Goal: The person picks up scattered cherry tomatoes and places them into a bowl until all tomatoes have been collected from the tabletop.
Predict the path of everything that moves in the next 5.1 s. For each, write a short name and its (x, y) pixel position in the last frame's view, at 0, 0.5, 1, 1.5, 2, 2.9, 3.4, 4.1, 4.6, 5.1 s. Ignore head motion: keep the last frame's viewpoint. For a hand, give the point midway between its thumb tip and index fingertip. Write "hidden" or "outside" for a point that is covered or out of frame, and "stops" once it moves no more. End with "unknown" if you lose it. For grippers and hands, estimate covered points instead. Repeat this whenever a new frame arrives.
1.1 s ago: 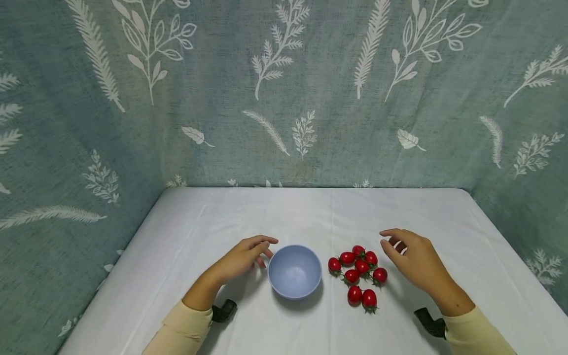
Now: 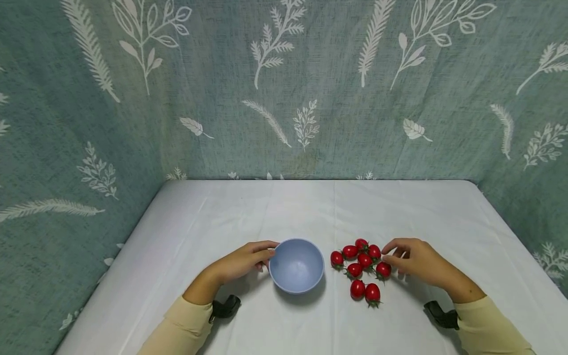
red cherry tomato: (383, 270) (383, 270) (382, 273) (383, 275) (384, 277) (385, 278) (383, 275) (378, 274) (372, 274) (360, 274)
right hand: (372, 257) (373, 263) (371, 269) (371, 273) (371, 276) (371, 277) (369, 274) (364, 274) (359, 275) (348, 273)

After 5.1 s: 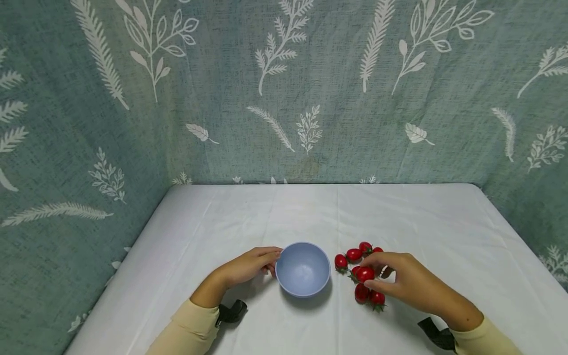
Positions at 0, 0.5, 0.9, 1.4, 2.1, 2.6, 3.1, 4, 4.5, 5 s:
red cherry tomato: (365, 275) (355, 271) (340, 267) (326, 265) (314, 266) (310, 269) (307, 271) stops
right hand: (352, 275) (343, 272) (329, 270) (315, 267) (304, 269) (300, 270) (297, 274) stops

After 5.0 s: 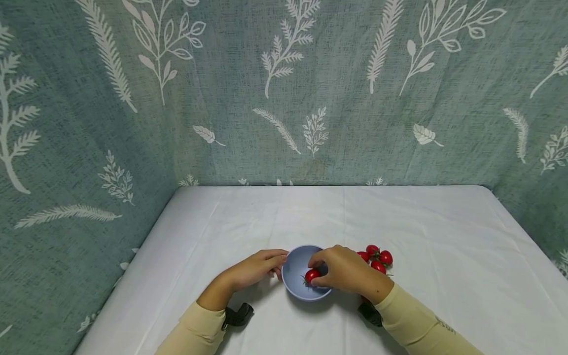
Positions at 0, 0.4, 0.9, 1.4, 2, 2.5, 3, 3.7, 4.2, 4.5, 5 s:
right hand: (302, 277) (304, 268) (316, 264) (328, 262) (348, 252) (361, 245) (370, 243) (374, 252) (375, 257) stops

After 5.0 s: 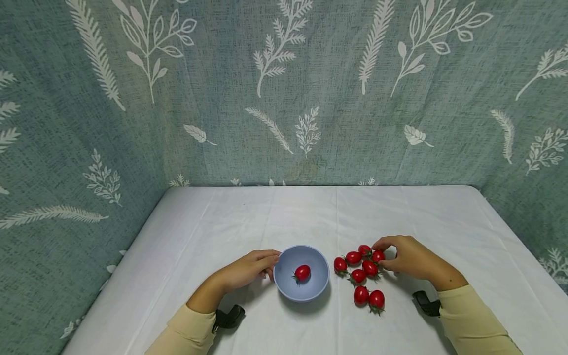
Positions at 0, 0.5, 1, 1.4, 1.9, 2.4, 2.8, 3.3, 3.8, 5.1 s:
red cherry tomato: (378, 256) (379, 258) (380, 258) (380, 254) (374, 251) (367, 252) (360, 255) (347, 259) (337, 264) (316, 271)
right hand: (367, 258) (368, 258) (368, 259) (368, 255) (362, 252) (356, 254) (350, 257) (337, 261) (328, 267) (305, 274)

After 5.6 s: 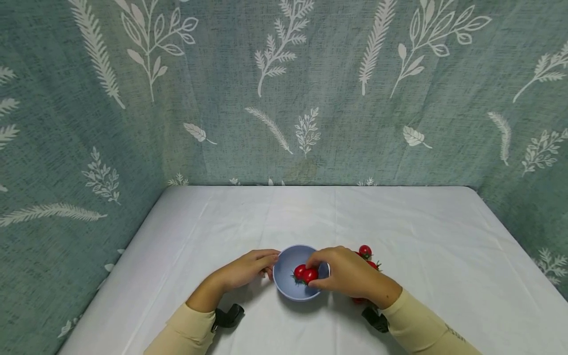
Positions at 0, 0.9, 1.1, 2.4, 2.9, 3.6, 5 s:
right hand: (301, 279) (296, 279) (296, 280) (302, 268) (323, 256) (347, 241) (356, 251)

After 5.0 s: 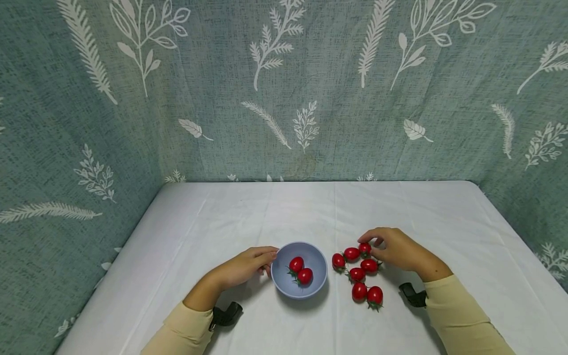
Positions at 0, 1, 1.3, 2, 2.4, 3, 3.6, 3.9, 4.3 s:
red cherry tomato: (364, 248) (364, 249) (364, 249) (365, 245) (362, 240) (352, 240) (342, 246) (337, 250) (330, 257)
right hand: (356, 248) (353, 249) (353, 250) (353, 246) (350, 240) (341, 242) (333, 248) (329, 251) (320, 260)

